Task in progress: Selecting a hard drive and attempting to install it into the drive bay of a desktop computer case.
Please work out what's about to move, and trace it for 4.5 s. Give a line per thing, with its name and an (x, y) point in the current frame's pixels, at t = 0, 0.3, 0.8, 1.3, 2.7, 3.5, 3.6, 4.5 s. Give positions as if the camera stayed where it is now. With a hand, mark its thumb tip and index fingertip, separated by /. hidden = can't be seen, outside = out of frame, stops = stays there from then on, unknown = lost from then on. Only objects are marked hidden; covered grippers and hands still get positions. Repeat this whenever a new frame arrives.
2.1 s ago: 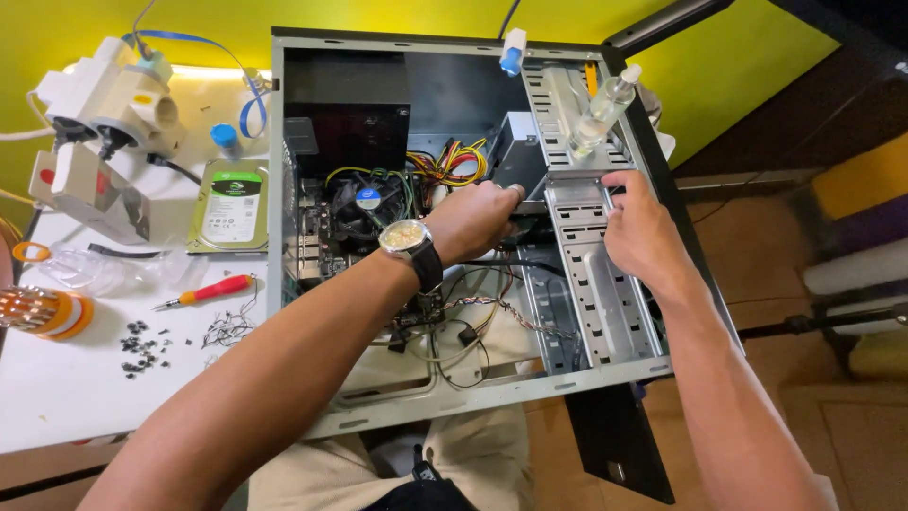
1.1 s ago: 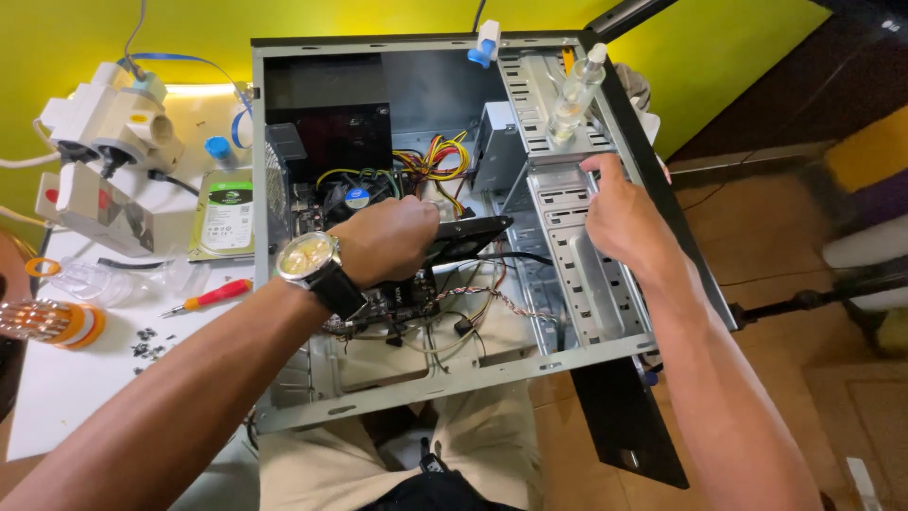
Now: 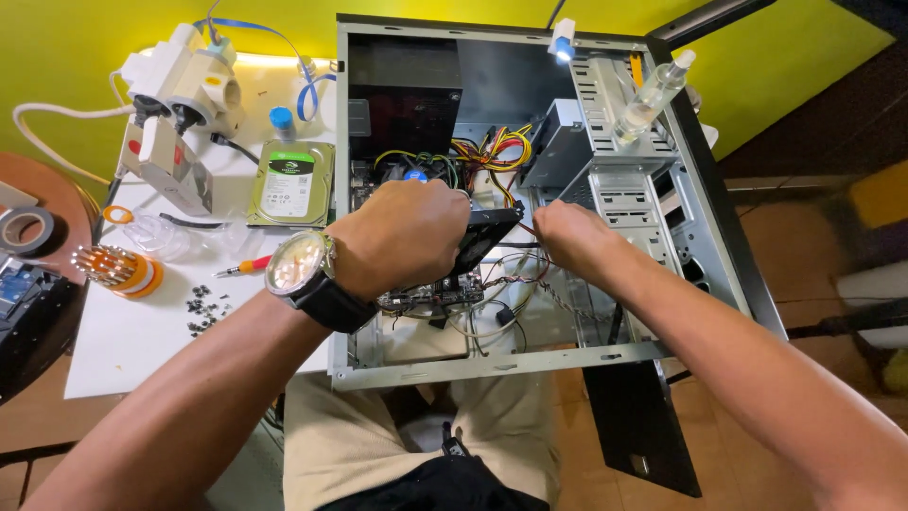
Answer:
black hard drive with green circuit board: (480, 236) (532, 237) (516, 222) (461, 217) (553, 206) (552, 210) (533, 205) (577, 172)
left hand: (442, 235)/(437, 243) (487, 234)/(485, 236) (490, 228)/(481, 218) (433, 214)/(417, 214) (518, 213)/(512, 194) (511, 218)/(508, 196) (508, 214)/(508, 196) (493, 243)/(490, 256)
right hand: (555, 229)/(553, 239) (598, 193)/(583, 189) (605, 243)/(591, 223) (563, 266)/(559, 265) (487, 332)/(521, 358) (491, 278)/(513, 291) (536, 250)/(543, 230) (593, 209)/(590, 158)

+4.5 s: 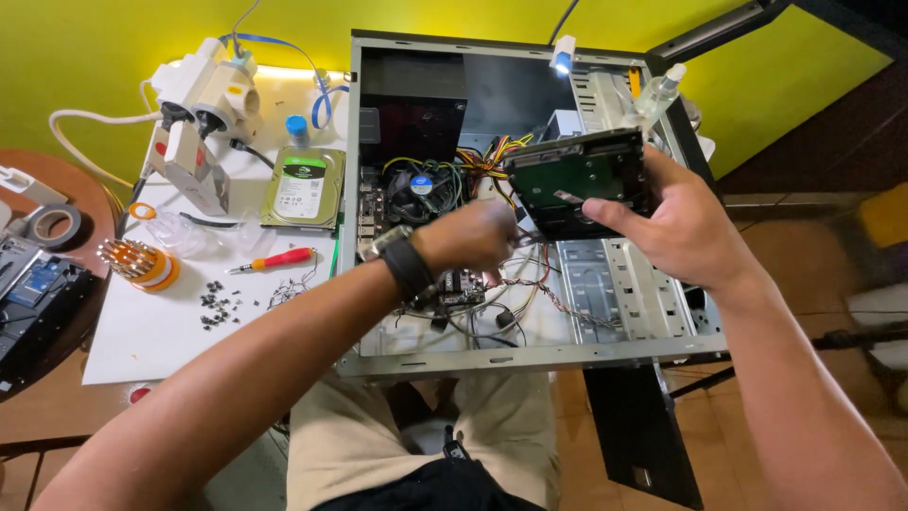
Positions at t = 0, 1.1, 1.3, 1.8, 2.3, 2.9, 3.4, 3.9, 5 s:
black hard drive with green circuit board: (579, 182) (527, 249) (523, 253) (531, 247) (536, 247) (537, 251) (560, 251) (559, 255) (571, 256)
black SATA data cable: (528, 238) (523, 200) (524, 203) hidden hidden hidden hidden hidden (512, 218)
left hand: (500, 250)/(496, 262) (520, 274)/(506, 231) (509, 264)/(500, 241) (517, 247)/(529, 216) (507, 240)/(515, 229) (510, 248)/(517, 240) (516, 251)/(513, 247) (522, 249)/(518, 244) (534, 250)/(551, 232)
right hand: (594, 216)/(591, 169) (536, 263)/(547, 255) (537, 267)/(553, 260) (543, 262)/(546, 254) (547, 262)/(552, 264) (565, 257)/(546, 246) (607, 252)/(601, 234) (599, 252)/(590, 239) (656, 232)/(652, 196)

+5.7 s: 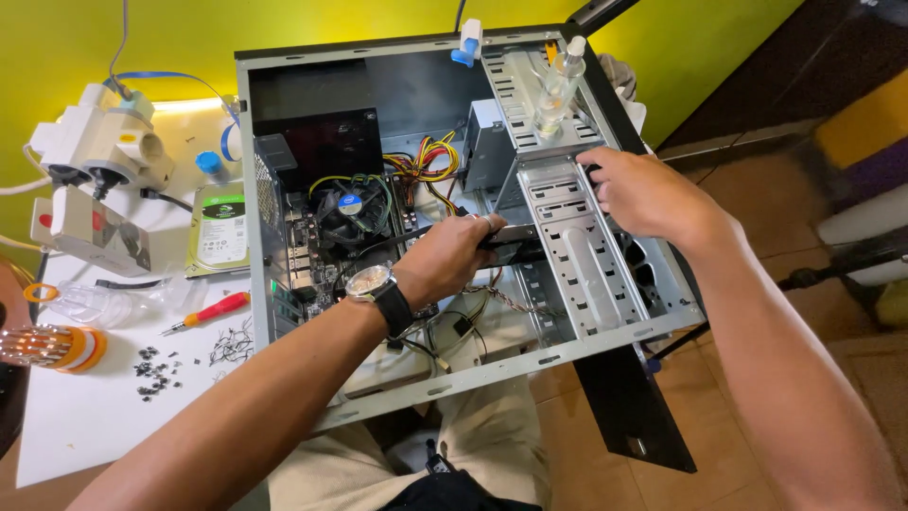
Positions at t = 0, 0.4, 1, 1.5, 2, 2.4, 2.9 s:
left hand: (494, 257)/(501, 231) (506, 254)/(517, 219) (526, 248)/(531, 220) (530, 250)/(531, 232) (528, 248)/(532, 222) (529, 249)/(532, 220) (527, 252)/(521, 214)
right hand: (612, 190)/(585, 158) (565, 207)/(575, 161) (561, 199)/(578, 161) (653, 116)/(632, 97) (637, 115)/(614, 118) (620, 128)/(596, 139) (607, 132)/(585, 143)

